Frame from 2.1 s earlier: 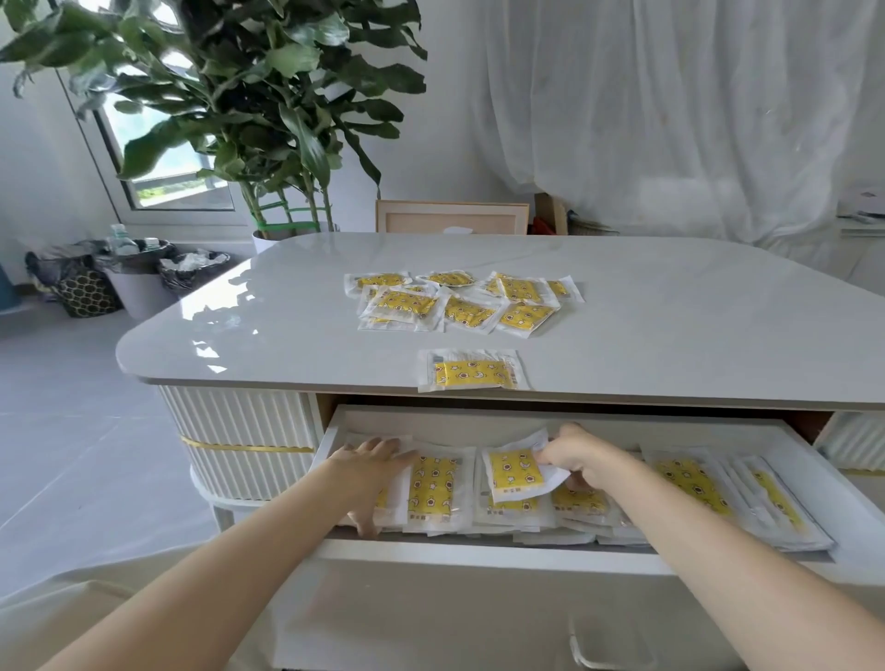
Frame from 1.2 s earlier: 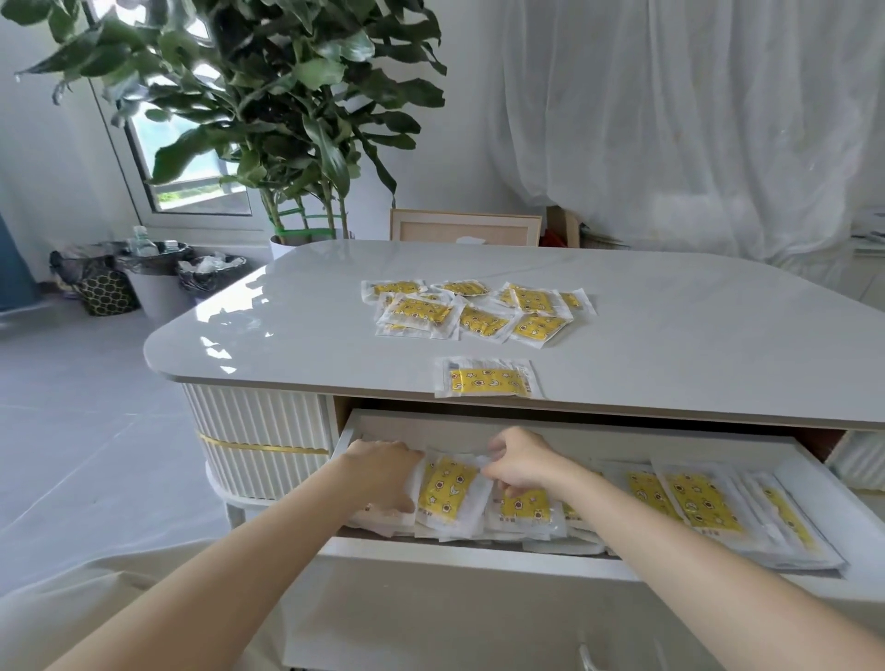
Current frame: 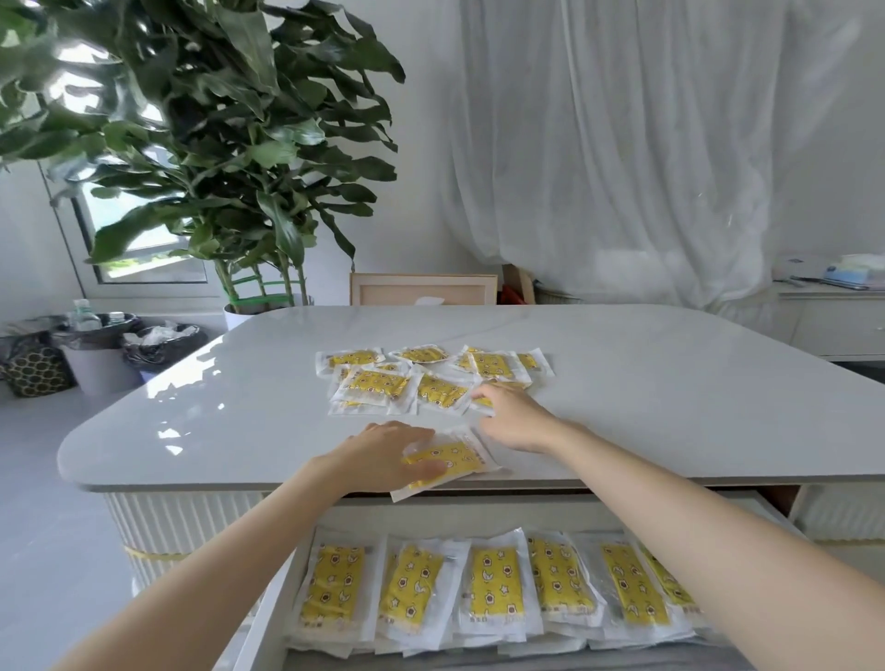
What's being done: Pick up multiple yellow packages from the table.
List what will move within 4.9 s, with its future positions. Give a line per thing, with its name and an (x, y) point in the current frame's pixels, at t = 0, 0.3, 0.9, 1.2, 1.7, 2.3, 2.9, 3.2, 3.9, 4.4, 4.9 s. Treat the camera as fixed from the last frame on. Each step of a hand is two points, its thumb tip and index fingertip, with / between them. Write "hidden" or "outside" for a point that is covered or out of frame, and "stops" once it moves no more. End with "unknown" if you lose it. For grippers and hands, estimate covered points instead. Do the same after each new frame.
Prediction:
yellow package: (442, 462) (443, 457) (397, 449) (397, 438) (390, 408) (438, 392) (450, 385) (450, 383) (480, 398) (593, 548) (586, 570)
yellow package: (494, 397) (501, 393) (505, 427) (495, 420) (437, 384) (466, 379) (475, 376) (477, 376) (506, 390) (614, 528) (607, 553)
yellow package: (376, 383) (376, 383) (376, 383) (376, 383) (376, 383) (376, 383) (379, 381) (373, 372) (435, 424) (482, 589) (428, 576)
left hand: (449, 464)/(436, 427) (449, 459)/(440, 416) (406, 439)/(370, 412) (395, 425)/(369, 410) (395, 414)/(392, 409) (359, 395)/(348, 374) (399, 388)/(356, 365) (391, 389)/(350, 339) (409, 417)/(414, 377) (457, 555)/(476, 519) (403, 540)/(419, 513)
right hand: (490, 417)/(467, 393) (484, 406)/(479, 396) (495, 439)/(513, 402) (491, 444)/(511, 412) (445, 382)/(446, 387) (462, 384)/(475, 388) (468, 378)/(478, 377) (468, 381)/(474, 378) (505, 397)/(499, 389) (612, 526)/(613, 525) (601, 557)/(604, 556)

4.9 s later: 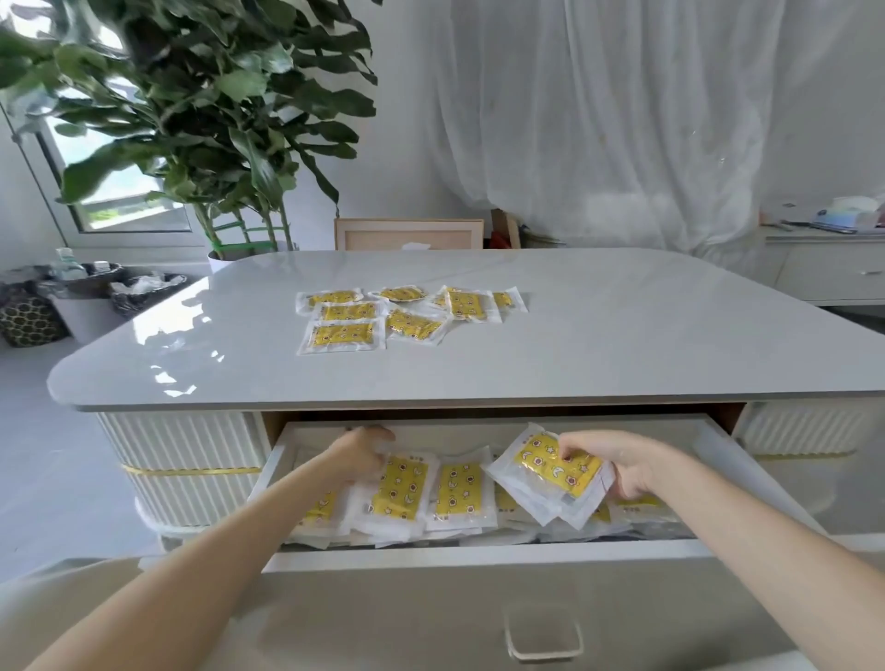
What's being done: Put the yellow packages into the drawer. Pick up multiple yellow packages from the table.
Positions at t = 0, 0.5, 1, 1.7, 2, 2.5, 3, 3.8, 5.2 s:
yellow package: (559, 463) (555, 463) (577, 461) (588, 460) (619, 459) (608, 486) (609, 483) (608, 475) (608, 475)
yellow package: (343, 333) (343, 333) (343, 333) (343, 333) (343, 333) (343, 333) (343, 333) (343, 333) (374, 372)
yellow package: (348, 311) (348, 311) (348, 311) (348, 311) (348, 311) (348, 311) (348, 311) (348, 311) (366, 338)
yellow package: (413, 325) (413, 325) (413, 325) (413, 325) (413, 325) (413, 325) (413, 325) (413, 325) (452, 347)
left hand: (375, 457)/(392, 436) (401, 541)/(443, 465) (414, 542)/(432, 454) (501, 506)/(514, 451) (556, 514)/(560, 459) (543, 527)/(558, 463) (547, 495)/(560, 457) (375, 343)/(376, 317) (388, 349)/(359, 317)
right hand: (553, 467)/(556, 467) (549, 466)/(552, 466) (571, 462)/(574, 461) (590, 460)/(598, 457) (636, 461)/(644, 449) (615, 532)/(585, 470) (615, 472)/(580, 455) (446, 333)/(441, 311) (427, 356)/(450, 322)

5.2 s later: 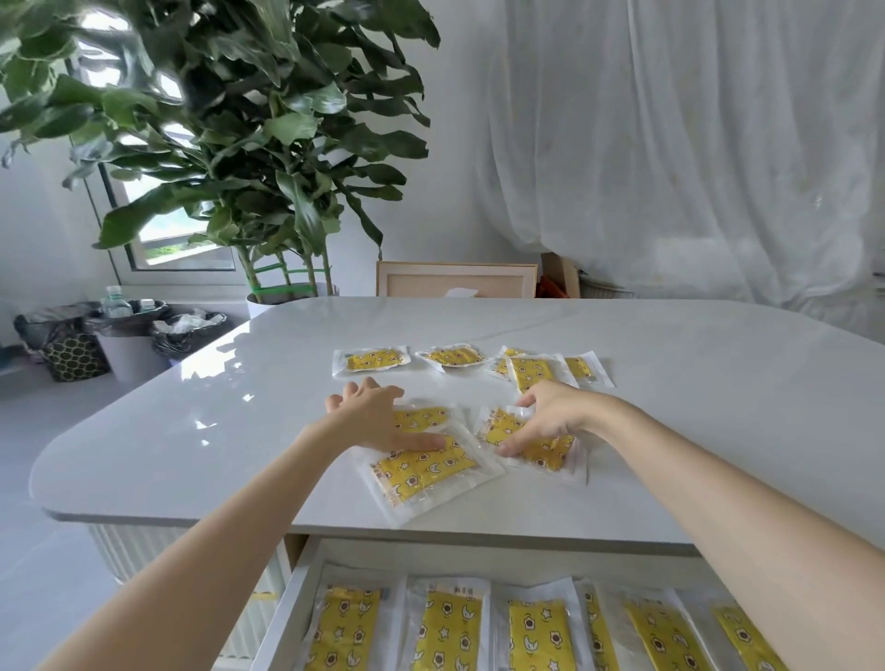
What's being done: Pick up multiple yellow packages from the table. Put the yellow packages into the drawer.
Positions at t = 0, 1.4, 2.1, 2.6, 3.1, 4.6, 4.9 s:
yellow package: (425, 468) (496, 514) outside (546, 644) (519, 642) stops
yellow package: (415, 419) (422, 449) (414, 627) (372, 631) (378, 650) (367, 649) (366, 633)
yellow package: (527, 439) (507, 458) (622, 634) (549, 594) (577, 594) (657, 661) (652, 641)
left hand: (444, 439)/(406, 389) (443, 440)/(408, 442) (394, 614)/(388, 618) (339, 600)/(337, 543) outside/(437, 601) outside/(446, 581) (467, 588)/(481, 530)
right hand: (496, 453)/(519, 400) (503, 449)/(504, 433) (628, 643)/(622, 647) (557, 606)/(574, 578) (584, 598)/(601, 574) outside/(559, 617) (578, 542)/(556, 519)

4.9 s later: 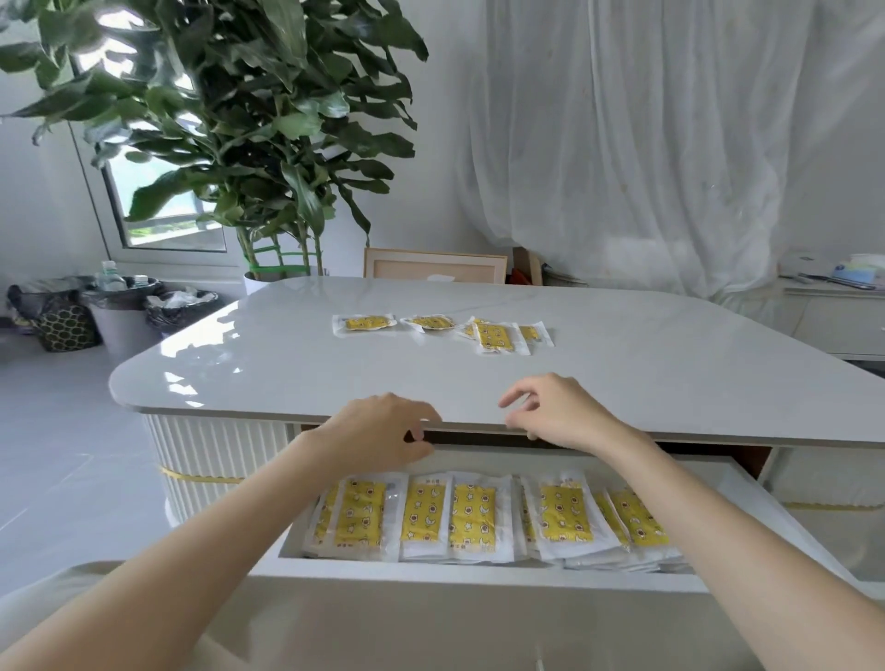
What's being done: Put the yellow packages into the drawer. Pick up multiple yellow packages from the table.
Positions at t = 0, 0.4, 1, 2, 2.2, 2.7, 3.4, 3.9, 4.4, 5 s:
yellow package: (365, 324) (365, 324) (365, 324) (350, 361) (341, 386) (363, 399) (386, 377) (436, 367) (510, 368) (499, 410)
yellow package: (495, 336) (495, 336) (494, 331) (494, 364) (499, 380) (526, 403) (463, 356) (461, 357) (529, 358) (510, 394)
yellow package: (431, 322) (431, 322) (440, 317) (431, 356) (431, 369) (427, 379) hidden hidden (434, 375) (409, 378)
yellow package: (531, 333) (531, 333) (532, 323) (531, 351) (541, 367) (549, 377) stops
yellow package: (470, 329) (470, 329) (474, 325) (471, 353) (473, 369) (482, 381) stops
left hand: (436, 438)/(446, 412) (431, 376)/(432, 347) (451, 314)/(442, 300) (437, 359)/(412, 354) (440, 373)/(408, 368) (384, 391)/(360, 367) (384, 370)/(360, 354) (430, 353)/(437, 348) (442, 369)/(424, 346) (430, 389)/(405, 385)
right hand: (507, 415)/(495, 406) (489, 380)/(498, 352) (474, 325)/(484, 313) (462, 362)/(469, 354) (471, 386)/(473, 369) (495, 400)/(504, 375) (468, 361)/(466, 351) (458, 346)/(466, 345) (521, 350)/(526, 358) (505, 380)/(497, 385)

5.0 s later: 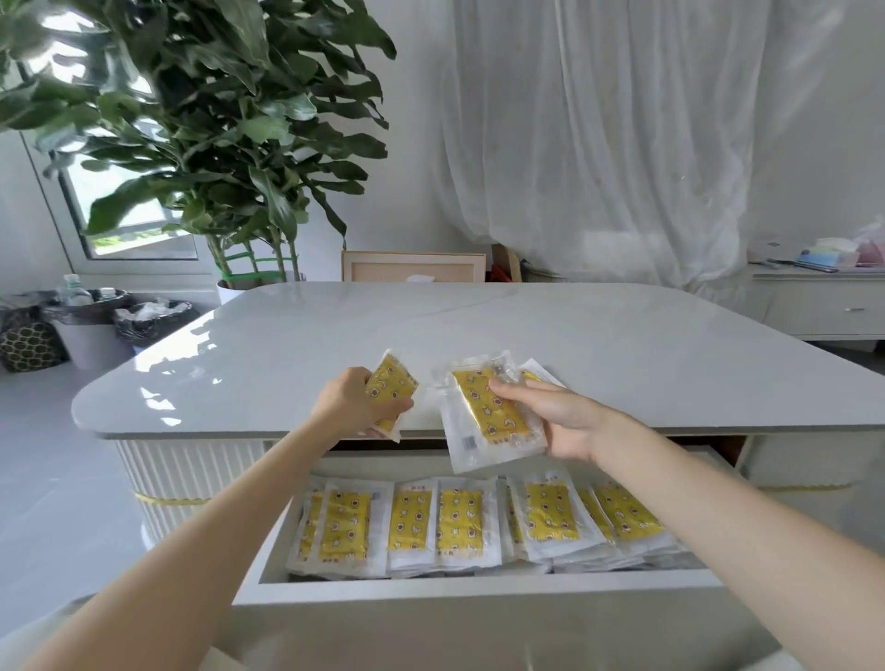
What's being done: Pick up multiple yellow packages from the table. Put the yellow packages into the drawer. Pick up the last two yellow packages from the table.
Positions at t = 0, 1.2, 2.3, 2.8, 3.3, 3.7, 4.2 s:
yellow package: (481, 419) (645, 514) (634, 508) stops
yellow package: (491, 404) (635, 505) (708, 506) (710, 523) stops
yellow package: (390, 390) (496, 499) (518, 510) stops
yellow package: (536, 379) (536, 379) (536, 379) (536, 379) (536, 379) (521, 378) (538, 404)
yellow package: (464, 387) (464, 387) (464, 387) (464, 387) (464, 387) (469, 386) (443, 414)
left hand: (412, 400)/(386, 397) (511, 510)/(470, 481) (535, 539)/(526, 491) (538, 529)/(531, 497) (506, 417)/(492, 418) (481, 402)/(479, 377) (457, 410)/(440, 411)
right hand: (486, 388)/(479, 393) (640, 484)/(663, 483) (724, 488)/(723, 472) (685, 506)/(678, 508) (560, 408)/(556, 403) (494, 386)/(484, 377) (518, 394)/(534, 395)

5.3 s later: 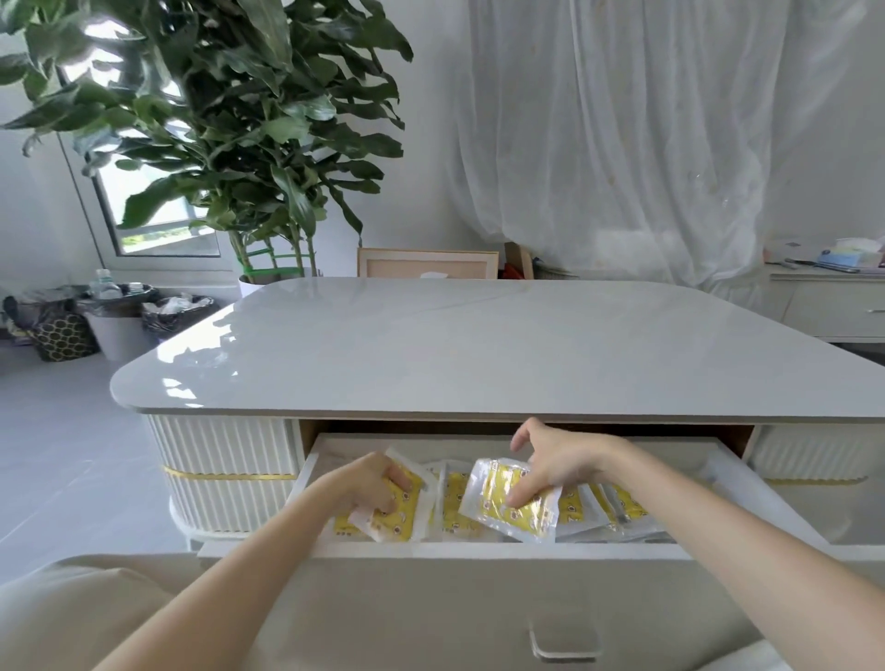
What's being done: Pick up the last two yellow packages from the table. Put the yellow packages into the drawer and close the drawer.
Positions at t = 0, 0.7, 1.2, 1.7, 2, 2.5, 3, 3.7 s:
white drawer: (532, 523) (532, 523) (532, 523) (532, 523) (532, 523) (546, 551) (533, 477) (525, 472)
yellow package: (513, 498) (485, 496) (466, 487) (467, 488) (464, 492) (465, 502) hidden hidden
left hand: (390, 507)/(411, 489) (397, 543)/(426, 483) (390, 541)/(419, 473) (398, 535)/(418, 467) (413, 486)/(424, 456) (442, 476)/(441, 450) (421, 476)/(391, 400) (354, 462)/(385, 393)
right hand: (507, 505)/(511, 454) (512, 515)/(498, 467) (464, 489)/(457, 486) (452, 521)/(446, 481) (471, 486)/(460, 470) (478, 478)/(472, 478) (457, 483)/(475, 395) (470, 452)/(477, 420)

